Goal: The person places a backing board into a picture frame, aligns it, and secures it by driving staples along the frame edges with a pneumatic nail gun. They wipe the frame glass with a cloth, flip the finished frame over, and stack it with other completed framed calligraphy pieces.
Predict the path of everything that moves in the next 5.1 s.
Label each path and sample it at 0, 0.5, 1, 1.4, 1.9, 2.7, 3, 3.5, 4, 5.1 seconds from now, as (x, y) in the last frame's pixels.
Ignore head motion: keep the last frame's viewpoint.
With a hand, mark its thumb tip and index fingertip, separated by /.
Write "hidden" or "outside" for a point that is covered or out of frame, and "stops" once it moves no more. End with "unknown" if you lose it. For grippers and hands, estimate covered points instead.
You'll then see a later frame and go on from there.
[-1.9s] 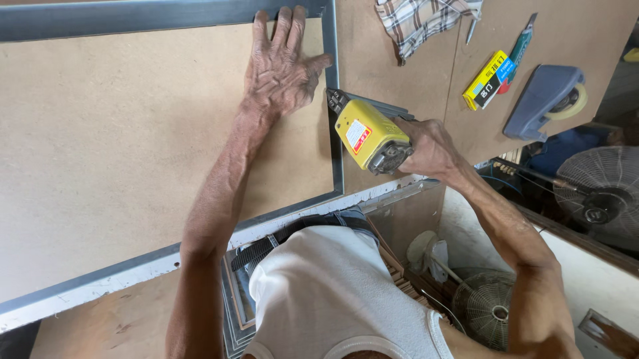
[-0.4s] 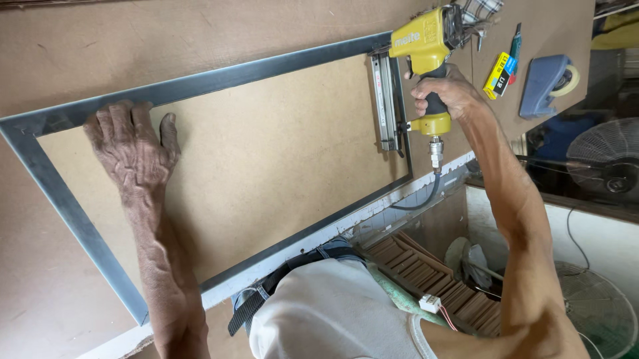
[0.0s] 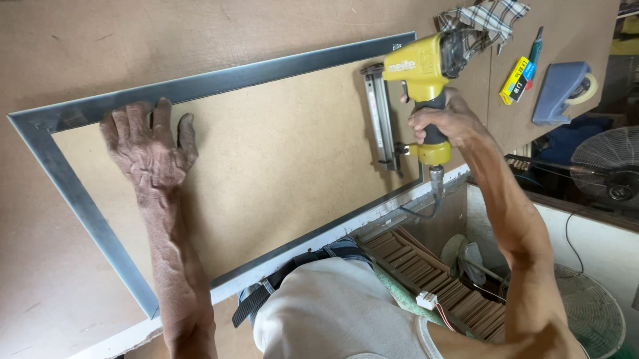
yellow pneumatic nail gun: (421, 88) (374, 92) (283, 112) (206, 115) (178, 145) (125, 179) (154, 204) (174, 250) (260, 260) (368, 233)
white and gold framed calligraphy picture: (250, 165) (253, 168) (266, 167) (270, 164) (260, 160) (254, 157) (249, 157) (248, 150) (269, 174) (269, 174)
left hand: (183, 128)/(163, 110) (184, 150)/(141, 121) (187, 153)/(135, 111) (197, 146)/(144, 98) (171, 173)/(91, 144) (172, 193)/(132, 174) (181, 216)/(144, 202) (183, 241)/(158, 231) (224, 261)/(197, 242) (304, 222)/(299, 199)
right hand: (412, 121)/(405, 99) (372, 125)/(363, 104) (303, 147)/(290, 121) (251, 147)/(233, 121) (236, 171)/(216, 142) (200, 183)/(180, 158) (225, 207)/(201, 181) (233, 243)/(213, 217) (303, 262)/(290, 246) (376, 254)/(366, 234)

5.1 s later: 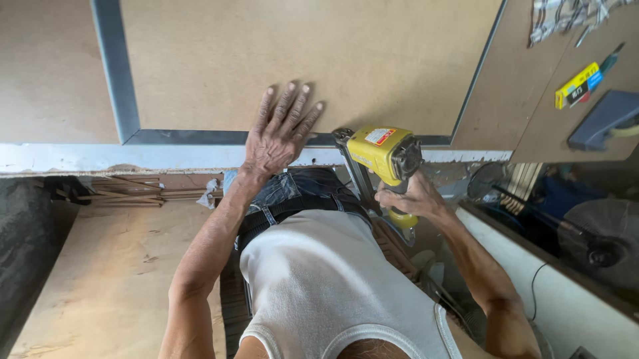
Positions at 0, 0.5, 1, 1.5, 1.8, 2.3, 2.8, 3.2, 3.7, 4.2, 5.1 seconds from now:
yellow pneumatic nail gun: (383, 164) (382, 165) (423, 175) (454, 174) (468, 168) (504, 98) stops
white and gold framed calligraphy picture: (305, 50) (305, 50) (305, 50) (305, 50) (305, 50) (305, 50) (319, 35) (405, 78) outside outside outside
left hand: (317, 136)/(324, 104) (310, 134)/(320, 107) (333, 140)/(339, 104) (390, 138)/(408, 115) (392, 140)/(408, 116) (256, 43)/outside outside (225, 60)/(218, 54) outside outside outside
right hand: (378, 195)/(375, 174) (376, 198)/(374, 180) (407, 200)/(406, 176) (435, 201)/(431, 179) (449, 194)/(446, 173) (498, 103)/(522, 89) (494, 68)/(481, 65) (555, 129)/(559, 120) (481, 133)/(481, 135) outside outside

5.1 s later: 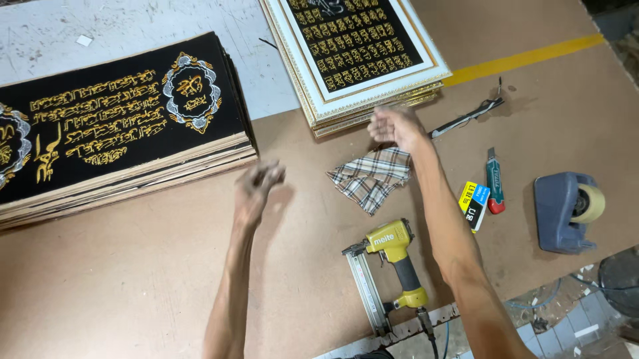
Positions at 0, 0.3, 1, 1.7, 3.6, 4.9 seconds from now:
gray-backed picture frame with glass: hidden hidden hidden hidden (208, 294) (177, 302)
plaid cloth: (371, 177) (371, 177) hidden hidden hidden outside
left hand: (276, 173)/(275, 165) (110, 328)/(111, 321) unknown
right hand: (375, 109)/(373, 118) (322, 158)/(320, 160) outside unknown

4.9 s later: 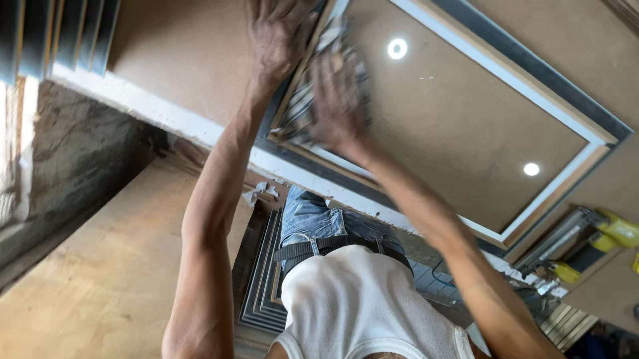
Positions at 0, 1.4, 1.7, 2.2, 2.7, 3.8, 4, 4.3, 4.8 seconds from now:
gray-backed picture frame with glass: (439, 115) (430, 130) stops
black and gold calligraphy board with tan back: outside outside outside outside outside outside outside (422, 135) (422, 131)
plaid cloth: (324, 90) (387, 87) (309, 102) (599, 185) (631, 206) stops
left hand: (310, 14)/outside (296, 5)/outside (299, 7)/outside outside outside outside outside (236, 21)/(237, 3) (309, 15)/outside
right hand: (291, 113)/(318, 58) (345, 104)/(387, 38) (282, 127)/(308, 58) (583, 184)/(611, 172) outside outside outside (577, 214)/(594, 181) (502, 213)/(539, 199)

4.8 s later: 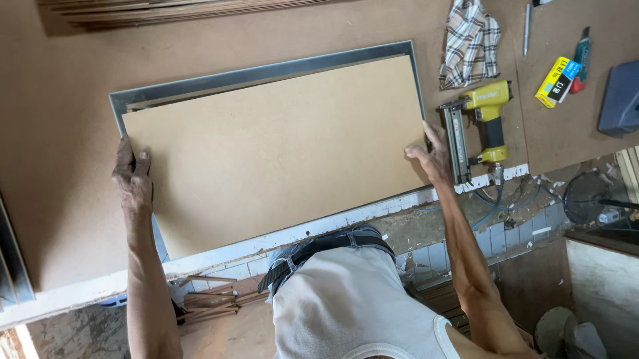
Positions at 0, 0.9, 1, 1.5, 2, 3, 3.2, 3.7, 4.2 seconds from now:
yellow pneumatic nail gun: (483, 120) (483, 120) (483, 120) (483, 120) (483, 120) (483, 120) (483, 120) (486, 129) (470, 198)
left hand: (144, 155)/(131, 135) (151, 138)/(124, 114) (151, 130)/(133, 108) (146, 121)/(136, 102) (209, 250)/(159, 228) (223, 232)/(178, 206) (309, 180)/(289, 147) (407, 111)/(399, 92) (403, 116)/(406, 101)
right hand: (409, 153)/(423, 122) (412, 168)/(428, 136) (418, 188)/(429, 153) (422, 192)/(429, 161) (423, 185)/(425, 152) (422, 192)/(431, 157) (464, 160)/(487, 137) (491, 153)/(476, 141) (491, 221)/(477, 186)

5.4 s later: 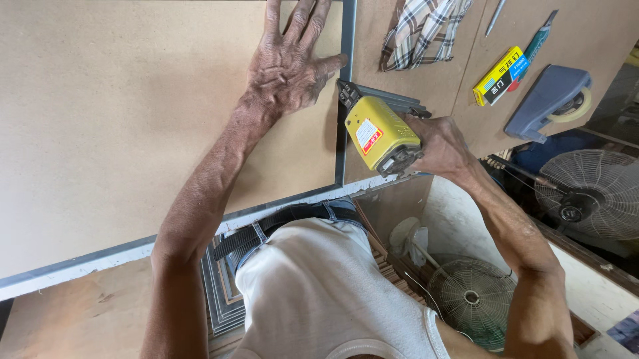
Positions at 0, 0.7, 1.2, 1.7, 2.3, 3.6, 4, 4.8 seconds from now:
yellow pneumatic nail gun: (382, 130) (404, 119) (387, 51) (391, 50) (388, 46) (71, 52) outside outside
gray-backed picture frame with glass: (145, 115) (145, 115) (89, 120) (86, 129) (81, 130) (45, 135) outside outside
black and gold calligraphy board with tan back: (145, 115) (145, 115) (70, 132) (63, 136) (55, 137) outside outside outside
left hand: (330, 75)/(340, 63) (220, 38)/outside (47, 25)/outside (50, 7)/(20, 18) (51, 5)/(26, 18) outside outside outside
right hand: (391, 155)/(392, 114) (391, 153)/(385, 121) (369, 86)/(364, 55) (375, 96)/(374, 61) (371, 96)/(372, 61) (115, 123)/(107, 71) outside outside

